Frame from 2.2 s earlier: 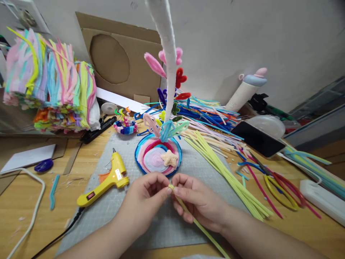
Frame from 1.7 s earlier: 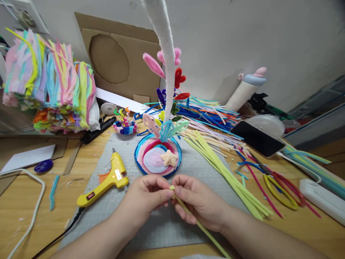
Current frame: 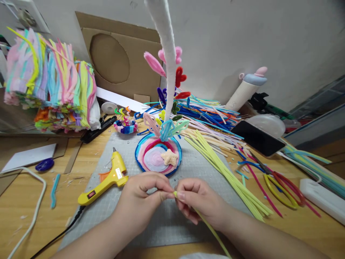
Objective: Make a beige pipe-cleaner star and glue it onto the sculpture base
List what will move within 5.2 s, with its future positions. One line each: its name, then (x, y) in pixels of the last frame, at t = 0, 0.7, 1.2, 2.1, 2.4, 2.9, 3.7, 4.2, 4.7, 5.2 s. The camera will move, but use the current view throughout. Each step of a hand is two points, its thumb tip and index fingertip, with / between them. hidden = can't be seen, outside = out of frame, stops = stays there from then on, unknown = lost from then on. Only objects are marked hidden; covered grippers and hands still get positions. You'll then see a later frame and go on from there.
pale yellow-green pipe cleaner: (199, 215) (199, 210) (187, 218) (177, 216) (188, 212) (209, 225) (237, 170) (203, 147) (200, 173) (200, 174)
left hand: (176, 191)/(174, 198) (177, 184)/(169, 187) (177, 184)/(172, 189) (167, 175)/(164, 178) (163, 174)/(159, 174) (175, 193)/(170, 197) (174, 190)/(175, 194) (177, 194)/(168, 196) (178, 202)/(170, 205) (175, 201)/(168, 206)
right hand: (174, 192)/(180, 207) (174, 184)/(176, 196) (172, 192)/(175, 201) (177, 189)/(170, 184) (179, 210)/(167, 207) (176, 205)/(174, 201) (173, 189)/(178, 191) (192, 198)/(195, 212) (183, 194)/(174, 199) (179, 197)/(173, 200)

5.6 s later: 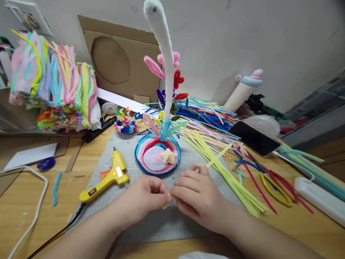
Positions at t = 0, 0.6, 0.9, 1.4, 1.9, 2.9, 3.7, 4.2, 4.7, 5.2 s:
pale yellow-green pipe cleaner: (198, 173) (204, 182) (205, 183) (171, 185) (187, 214) (189, 213) (200, 220) stops
left hand: (174, 200)/(168, 203) (174, 196)/(167, 200) (175, 190)/(168, 194) (178, 187)/(170, 191) (178, 183)/(169, 188) (173, 180)/(170, 180) (174, 194)/(169, 194) (172, 194)/(170, 196) (172, 194)/(169, 200) (174, 186)/(168, 186)
right hand: (176, 194)/(173, 198) (176, 192)/(173, 195) (178, 188)/(174, 189) (179, 192)/(171, 190) (170, 189)/(173, 194) (171, 193)/(173, 202) (176, 204)/(178, 220) (175, 203)/(176, 218) (173, 205)/(176, 220) (170, 190)/(174, 200)

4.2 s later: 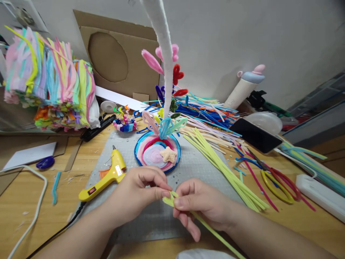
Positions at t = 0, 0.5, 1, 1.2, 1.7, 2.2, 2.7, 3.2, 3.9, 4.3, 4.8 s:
pale yellow-green pipe cleaner: (199, 219) (201, 218) (201, 217) (198, 209) (188, 206) (186, 205) (183, 200) (197, 205) (205, 209) (212, 211) (228, 212)
left hand: (172, 193)/(170, 195) (172, 193)/(169, 199) (173, 185)/(167, 185) (172, 179)/(165, 180) (174, 178)/(169, 174) (174, 179)/(171, 181) (163, 171)/(162, 171) (165, 172)/(163, 172) (173, 181)/(171, 186) stops
right hand: (175, 202)/(176, 217) (173, 204)/(176, 219) (170, 189)/(174, 199) (173, 181)/(172, 193) (171, 182)/(170, 192) (173, 179)/(173, 195) (173, 180)/(170, 175) (173, 184)/(172, 170) (175, 188)/(176, 187) stops

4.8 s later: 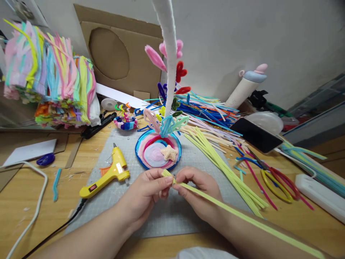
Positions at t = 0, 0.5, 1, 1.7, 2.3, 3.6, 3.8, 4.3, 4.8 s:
pale yellow-green pipe cleaner: (229, 209) (238, 201) (206, 167) (175, 172) (199, 165) (203, 177) (203, 171) (191, 166) (193, 165)
left hand: (175, 178)/(172, 185) (175, 180)/(170, 187) (175, 184)/(171, 190) (180, 205)/(173, 208) (170, 175)/(168, 175) (167, 184)/(173, 190) (170, 187)/(171, 183) (177, 187)/(170, 186) (176, 186)/(167, 189)
right hand: (174, 185)/(176, 185) (173, 186)/(174, 188) (176, 188)/(179, 187) (172, 195)/(173, 195) (180, 172)/(184, 172) (181, 178)/(185, 179) (179, 177)/(184, 179) (175, 179)/(177, 174) (183, 181)/(174, 181)

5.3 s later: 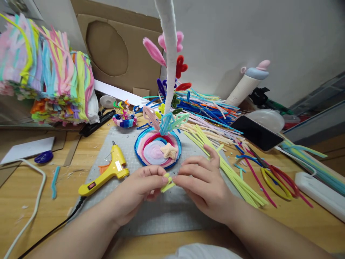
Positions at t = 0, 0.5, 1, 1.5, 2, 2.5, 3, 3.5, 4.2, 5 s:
pale yellow-green pipe cleaner: (169, 183) (171, 184) (171, 186) (171, 188) (171, 186) (171, 186) (172, 186) (170, 177) (169, 175) (165, 202)
left hand: (173, 179)/(166, 184) (178, 185)/(168, 190) (180, 187)/(168, 191) (179, 190)/(170, 194) (178, 189)/(168, 193) (179, 187)/(169, 192) (180, 187)/(171, 192) (177, 179)/(169, 185) (175, 178)/(170, 180) (172, 174)/(168, 180)
right hand: (184, 180)/(174, 183) (180, 182)/(174, 184) (180, 185)/(175, 189) (179, 187)/(177, 191) (178, 183)/(177, 186) (179, 184)/(177, 188) (179, 185)/(178, 190) (181, 182)/(173, 179) (182, 190)/(168, 178) (184, 188)/(169, 175)

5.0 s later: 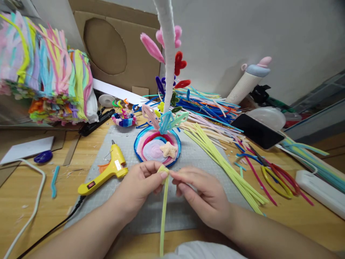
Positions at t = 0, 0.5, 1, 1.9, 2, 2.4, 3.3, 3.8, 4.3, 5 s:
pale yellow-green pipe cleaner: (164, 201) (168, 205) (165, 205) (171, 173) (171, 173) (172, 174) (171, 172) (161, 210) (168, 210) (176, 203)
left hand: (171, 173)/(167, 179) (178, 181)/(170, 186) (175, 178)/(169, 171) (167, 177)/(169, 176) (168, 177)/(168, 178) (170, 179)/(168, 183) (169, 177)/(168, 183) (171, 179)/(171, 182) (171, 175)/(166, 180) (175, 177)/(165, 181)
right hand: (183, 187)/(168, 174) (182, 184)/(172, 182) (171, 177)/(175, 179) (174, 170)/(180, 177) (174, 171)/(180, 177) (170, 177)/(177, 180) (173, 174)/(177, 180) (170, 190)/(177, 195) (172, 182)/(176, 190) (177, 171)/(176, 177)

